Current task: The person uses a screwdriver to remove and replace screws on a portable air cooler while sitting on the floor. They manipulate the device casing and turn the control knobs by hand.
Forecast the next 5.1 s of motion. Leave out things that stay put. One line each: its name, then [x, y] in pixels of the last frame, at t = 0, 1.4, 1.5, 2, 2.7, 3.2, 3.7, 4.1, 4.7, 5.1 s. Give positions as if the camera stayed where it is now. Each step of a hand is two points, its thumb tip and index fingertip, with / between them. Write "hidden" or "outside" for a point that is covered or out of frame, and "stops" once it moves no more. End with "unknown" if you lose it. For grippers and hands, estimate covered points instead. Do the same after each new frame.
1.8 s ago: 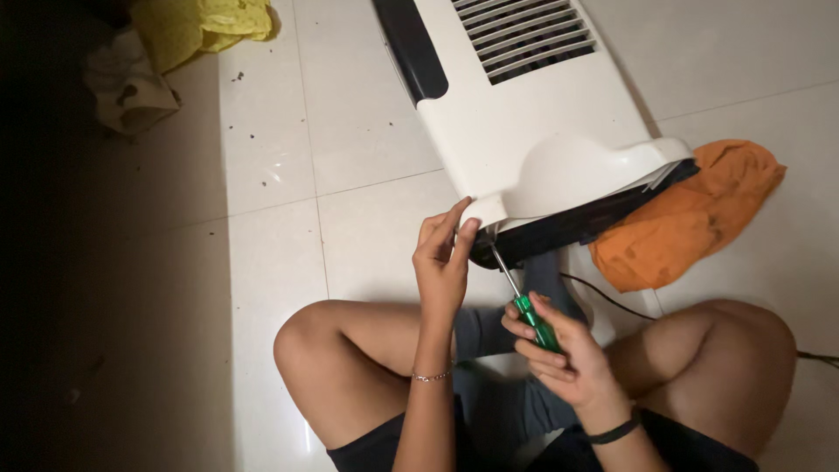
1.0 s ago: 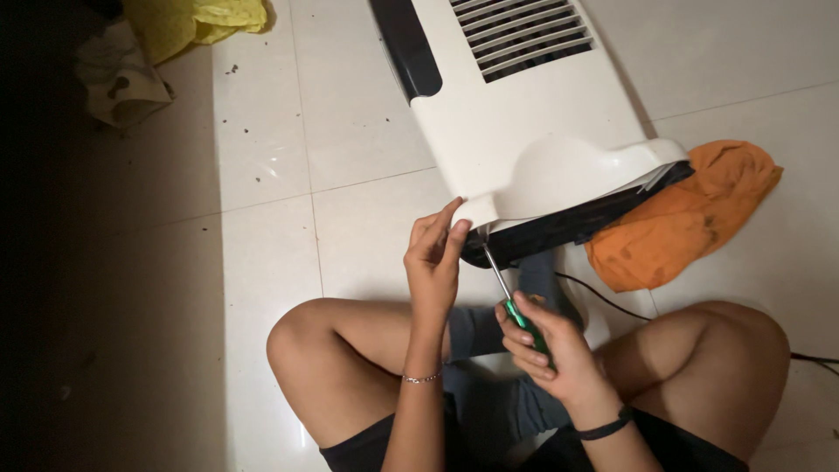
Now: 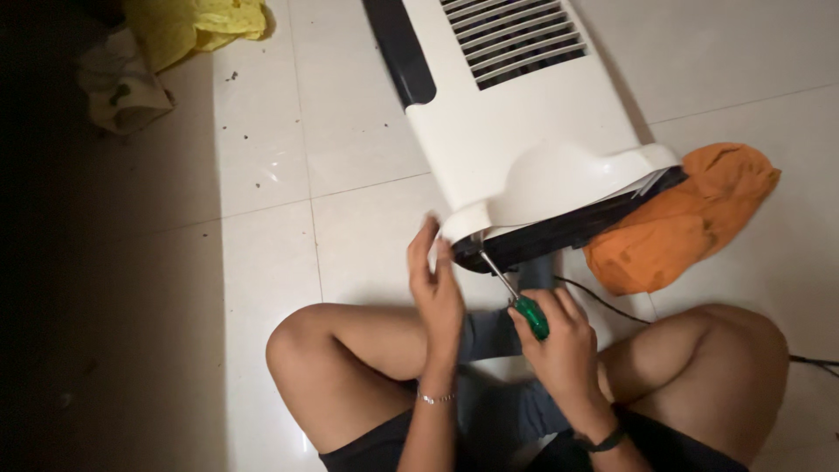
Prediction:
green-handled screwdriver: [520, 303] [549, 311] [555, 307] [525, 311] [570, 312] [568, 311] [628, 316] [615, 308] [601, 311] [608, 311]
white and black portable air cooler: [520, 109] [520, 109] [520, 109] [520, 109] [520, 109] [520, 109] [504, 114] [497, 113] [474, 124] [490, 112]
small metal screw: hidden [476, 258] [483, 275] [490, 323] hidden hidden [360, 278] stops
left hand: [442, 246]/[434, 225] [466, 261]/[482, 272] [472, 279]/[489, 289] [482, 330]/[490, 322] [351, 261]/[347, 259] [364, 224]/[362, 233] [610, 235]/[629, 174] [580, 232]/[630, 170] [542, 259]/[601, 205] [579, 238]/[633, 180]
right hand: [511, 308]/[524, 294] [535, 317]/[546, 305] [535, 316]/[545, 305] [503, 318]/[506, 305] [546, 322]/[550, 306] [576, 308]/[546, 305] [632, 311]/[610, 304] [616, 315]/[594, 308] [603, 316]/[581, 309] [621, 314]/[588, 306]

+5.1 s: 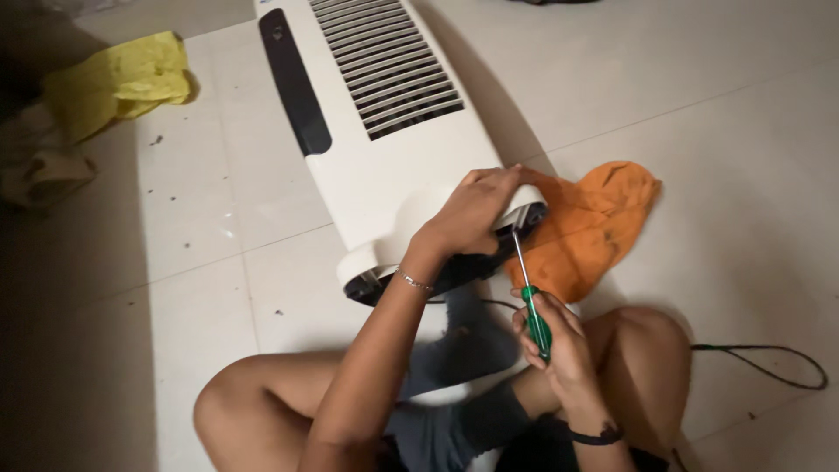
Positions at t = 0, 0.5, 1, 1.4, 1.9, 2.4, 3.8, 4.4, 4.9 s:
green-handled screwdriver: [530, 296] [528, 284] [530, 281] [530, 278] [530, 277] [534, 275] [526, 277] stops
right hand: [539, 297]/[513, 295] [540, 284]/[513, 284] [539, 281]/[517, 281] [532, 278]/[515, 275] [531, 278]/[516, 278] [536, 275]/[520, 277] [538, 274]/[523, 298] stops

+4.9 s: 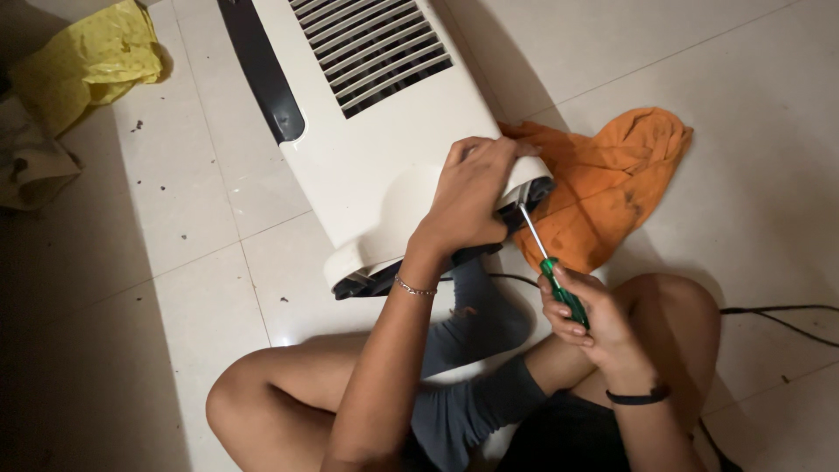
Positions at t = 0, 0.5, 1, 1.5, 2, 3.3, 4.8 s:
left hand: [500, 222]/[533, 153] [503, 221]/[533, 154] [503, 223]/[531, 156] [505, 220]/[530, 155] [508, 215]/[533, 154] [493, 225]/[540, 137] [499, 223]/[533, 125]
right hand: [563, 267]/[547, 291] [564, 267]/[550, 293] [566, 259]/[557, 288] [539, 268]/[552, 282] [550, 247]/[540, 261] [562, 253]/[544, 265] [540, 264]/[544, 283]

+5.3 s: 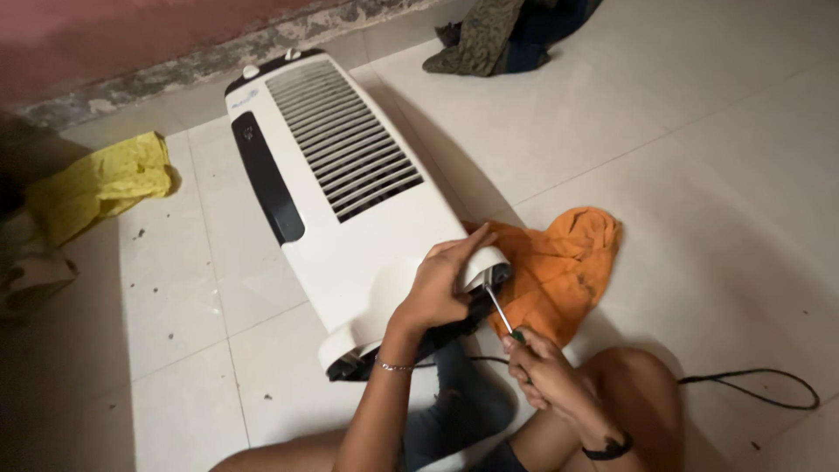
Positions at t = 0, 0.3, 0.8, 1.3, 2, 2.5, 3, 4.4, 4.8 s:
green-handled screwdriver: [516, 338] [518, 329] [520, 331] [517, 338] [514, 331] [533, 324] [521, 340] [524, 338] [529, 341]
left hand: [470, 298]/[488, 223] [478, 292]/[493, 228] [473, 293]/[484, 220] [478, 291]/[486, 231] [472, 294]/[487, 240] [471, 295]/[490, 249] [472, 293]/[491, 246] [484, 287]/[491, 244] [476, 293]/[490, 246]
right hand: [508, 340]/[510, 357] [508, 329]/[518, 331] [519, 330]/[509, 334] [516, 330]/[499, 343] [501, 330]/[517, 330] [543, 316]/[514, 325] [530, 334]/[506, 342] [524, 341]/[509, 343] [534, 329]/[511, 354]

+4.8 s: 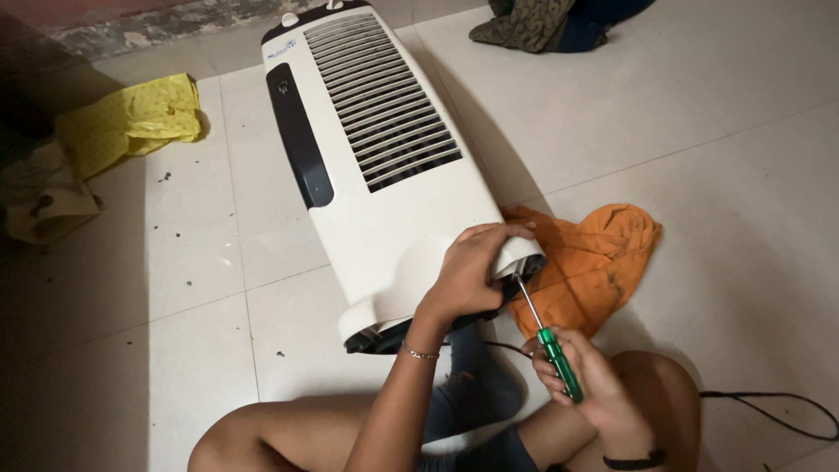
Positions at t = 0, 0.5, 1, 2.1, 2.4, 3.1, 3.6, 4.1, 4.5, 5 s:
green-handled screwdriver: [548, 338] [548, 324] [541, 331] [537, 326] [540, 329] [542, 331] [540, 325] [539, 324] [529, 333] [529, 341]
white and black portable air cooler: [392, 172] [386, 169] [388, 172] [382, 171] [381, 172] [382, 175] [380, 174] [380, 175] [379, 178] [373, 184]
left hand: [503, 284]/[528, 237] [502, 282]/[523, 226] [500, 283]/[522, 232] [497, 279]/[516, 234] [494, 280]/[515, 238] [497, 281]/[513, 241] [497, 278]/[516, 239] [494, 279]/[514, 239] [495, 294]/[516, 246] [489, 280]/[486, 237]
right hand: [555, 327]/[527, 349] [535, 330]/[553, 343] [544, 322]/[534, 344] [529, 325]/[531, 314] [551, 323]/[520, 323] [553, 325]/[525, 325] [536, 320]/[532, 313] [527, 326]/[535, 315] [523, 325]/[512, 333] [530, 320]/[515, 335]

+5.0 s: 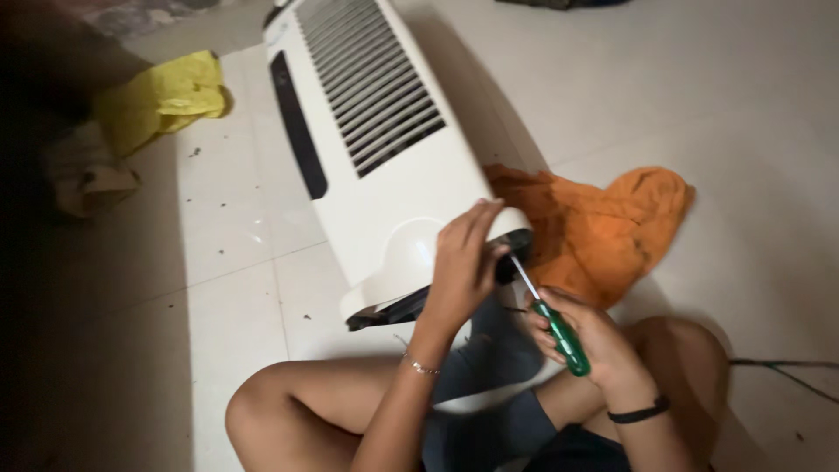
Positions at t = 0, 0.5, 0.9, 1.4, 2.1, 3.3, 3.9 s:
green-handled screwdriver: [544, 309] [557, 278] [551, 290] [567, 277] [559, 274] [566, 285] [560, 278]
white and black portable air cooler: [383, 153] [398, 141] [394, 143] [400, 140] stops
left hand: [502, 248]/[498, 202] [507, 248]/[533, 182] [513, 251]/[511, 197] [521, 225]/[536, 226] [518, 222]/[541, 220] [519, 228]/[536, 224] [507, 233]/[530, 232]
right hand: [545, 288]/[530, 304] [548, 274]/[550, 265] [555, 275]/[535, 269] [554, 270]/[562, 251] [544, 273]/[556, 254] [557, 274]/[545, 277] [549, 278]/[543, 280]

